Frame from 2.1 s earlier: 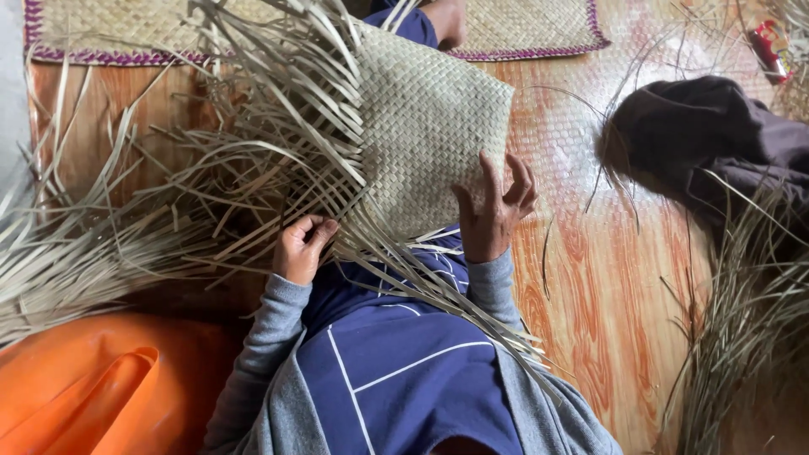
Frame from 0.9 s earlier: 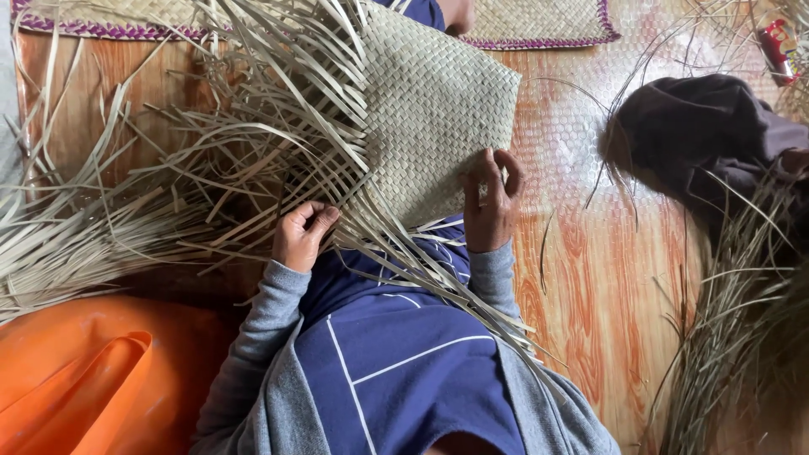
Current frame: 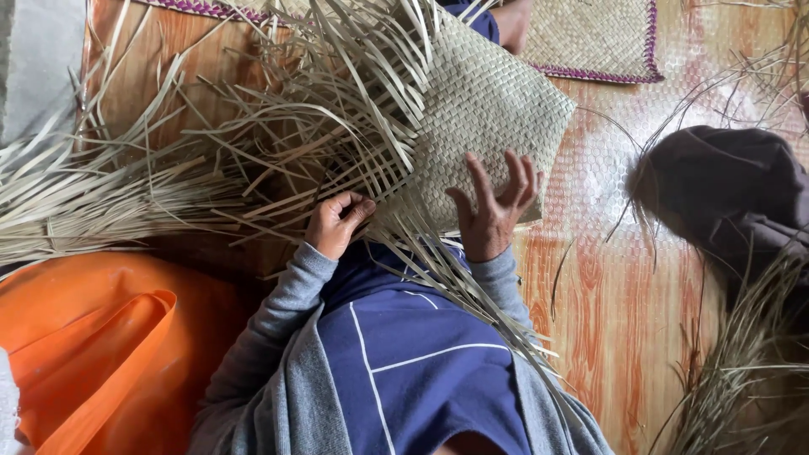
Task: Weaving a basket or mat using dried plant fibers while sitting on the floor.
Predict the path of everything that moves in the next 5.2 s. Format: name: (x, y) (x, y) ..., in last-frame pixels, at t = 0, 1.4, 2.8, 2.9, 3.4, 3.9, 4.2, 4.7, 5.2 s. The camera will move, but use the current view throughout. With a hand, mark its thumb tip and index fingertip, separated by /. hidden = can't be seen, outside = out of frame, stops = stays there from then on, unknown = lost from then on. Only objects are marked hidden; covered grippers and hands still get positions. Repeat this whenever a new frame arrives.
partly woven straw basket: (468, 126) (459, 122) (457, 118) (455, 116) (459, 116) (457, 107) (463, 107) (466, 111) (472, 112)
left hand: (374, 204)/(373, 209) (369, 207)/(369, 205) (376, 199)/(381, 199) (376, 199)/(378, 194) (386, 193)/(394, 183) (388, 187)/(392, 183) (394, 177)/(401, 176) (395, 178)/(403, 174) (398, 185)/(408, 171)
right hand: (446, 185)/(469, 153) (370, 202)/(369, 197) (389, 175)/(387, 174) (391, 166)/(395, 166) (406, 209)/(400, 200) (381, 170)/(386, 169) (405, 180)/(405, 175) (412, 176)/(408, 175) (419, 179)/(422, 182)

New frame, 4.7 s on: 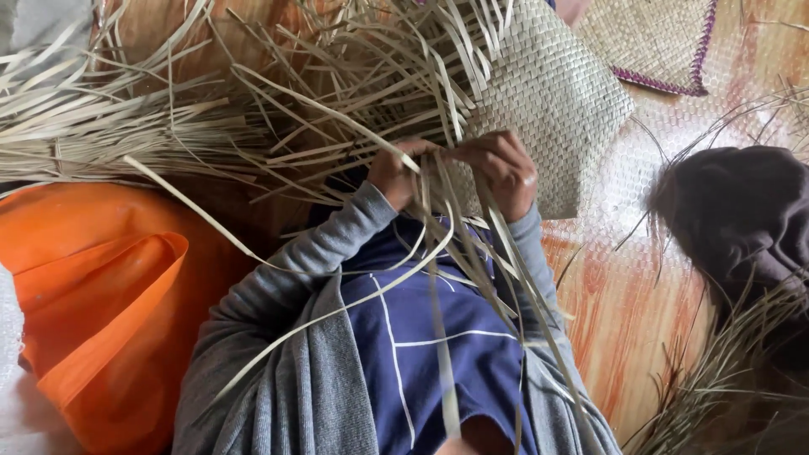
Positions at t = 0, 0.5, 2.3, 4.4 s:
left hand: (431, 155)/(440, 152) (431, 163)/(445, 150) (454, 158)/(439, 158) (411, 194)/(417, 149)
right hand: (455, 157)/(451, 155) (458, 161)/(461, 164) (679, 274)/(675, 268) (413, 202)/(433, 149)

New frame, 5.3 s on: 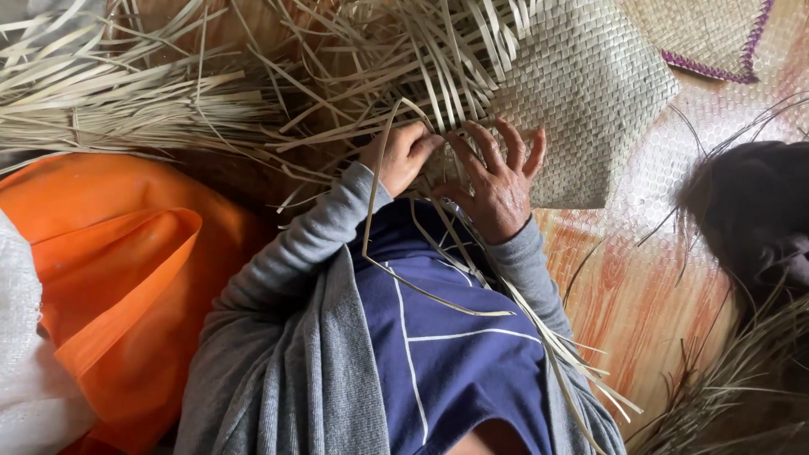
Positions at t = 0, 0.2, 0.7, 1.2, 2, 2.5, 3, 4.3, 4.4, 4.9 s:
left hand: (433, 141)/(427, 149) (440, 149)/(430, 152) (438, 154)/(428, 162) (431, 156)/(431, 161) (433, 159)/(430, 168) (431, 160)/(426, 168) (433, 161)/(429, 168) (432, 155)/(440, 158) (430, 156)/(439, 157) (437, 151)/(438, 148)
right hand: (428, 195)/(449, 133) (449, 183)/(461, 145) (522, 158)/(483, 159) (487, 156)/(504, 138) (521, 163)/(530, 165) (537, 168)/(520, 166) (525, 171)/(511, 180) (441, 174)/(442, 163) (444, 174)/(443, 166) (443, 131)/(448, 123)

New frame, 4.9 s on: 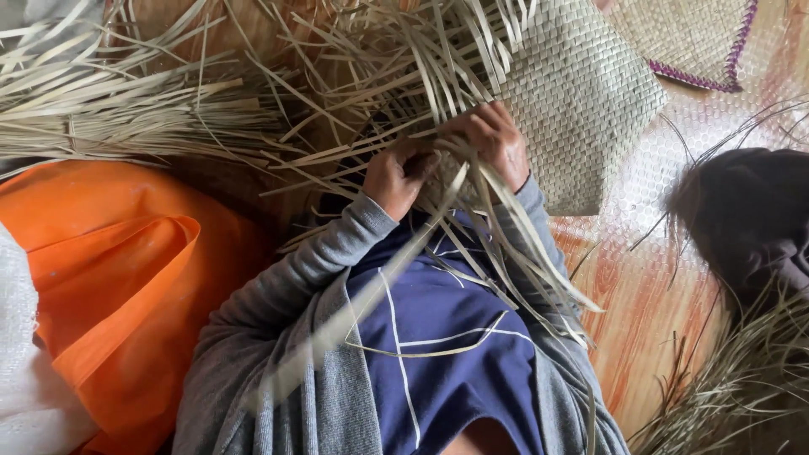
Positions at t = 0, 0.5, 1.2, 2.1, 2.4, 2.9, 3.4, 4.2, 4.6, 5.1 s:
left hand: (433, 159)/(435, 155) (437, 155)/(446, 156) (446, 155)/(446, 146) (452, 153)/(459, 151) (457, 150)/(462, 142) (466, 143)/(474, 146) (459, 152)/(478, 140) (458, 148)/(476, 145) (473, 147)/(484, 133) (465, 141)/(466, 144)
right hand: (439, 139)/(444, 131) (459, 175)/(454, 170) (464, 136)/(470, 130) (471, 133)/(470, 133) (473, 129)/(479, 123) (496, 166)/(490, 165) (484, 129)/(487, 127) (488, 128)/(491, 131) (493, 121)/(501, 122) (500, 153)/(480, 149)

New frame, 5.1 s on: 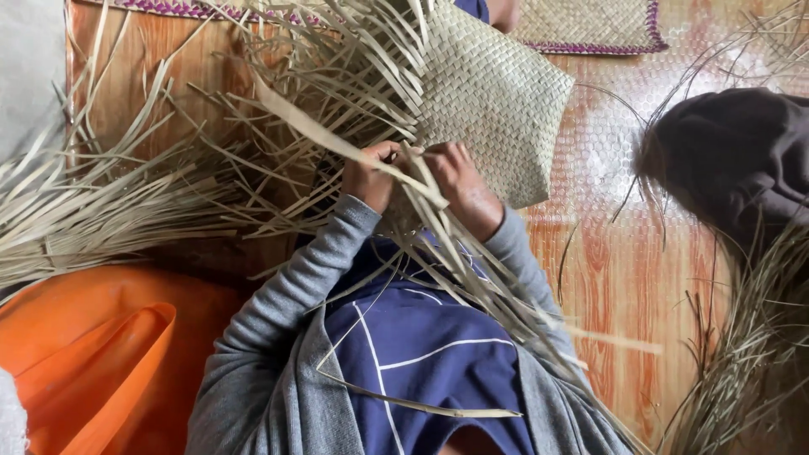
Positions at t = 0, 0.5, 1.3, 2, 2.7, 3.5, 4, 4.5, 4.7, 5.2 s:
partly woven straw basket: (465, 111) (458, 123) (458, 106) (495, 108) (486, 119) (487, 113) (482, 111) (499, 119) (501, 124) (492, 107)
left hand: (408, 159)/(410, 162) (413, 164)/(403, 168) (404, 173)/(393, 168) (409, 166)/(398, 157) (405, 163)/(405, 170) (383, 172)/(384, 175) (389, 172)/(386, 176) (388, 165)/(389, 166) (387, 165)/(389, 168) (379, 162)/(381, 164)
right hand: (434, 162)/(417, 164) (556, 209)/(559, 224) (416, 161)/(410, 141) (638, 226)/(621, 185) (405, 212)/(411, 156) (403, 204)/(403, 163) (431, 178)/(428, 148) (405, 176)/(403, 165) (410, 165)/(409, 160) (398, 161)/(401, 155)

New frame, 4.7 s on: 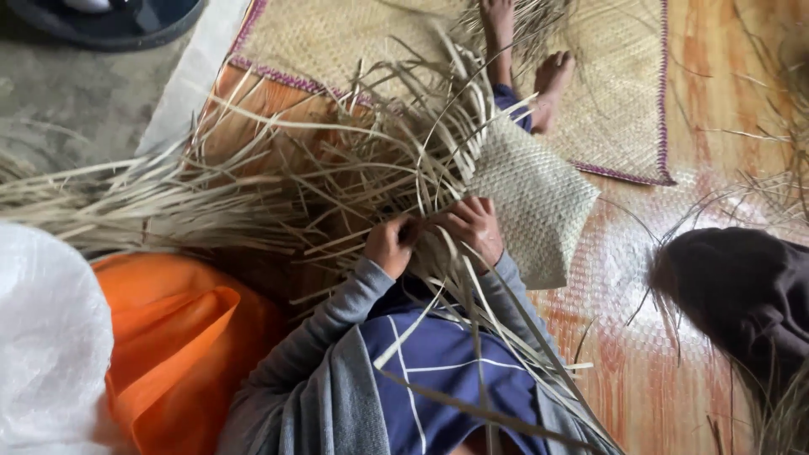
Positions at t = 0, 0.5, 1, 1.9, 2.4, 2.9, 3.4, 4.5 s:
left hand: (417, 227)/(418, 230) (411, 223)/(412, 226) (412, 229)/(418, 229) (412, 225)/(412, 224) (430, 215)/(422, 227) (431, 216)/(424, 225) (443, 211)/(429, 219) (438, 207)/(427, 215)
right hand: (437, 225)/(436, 223) (428, 220)/(430, 217) (429, 220)/(431, 222) (434, 229)/(434, 228) (438, 213)/(440, 206) (447, 222)/(446, 222) (448, 202)/(457, 202) (450, 195)/(448, 200)

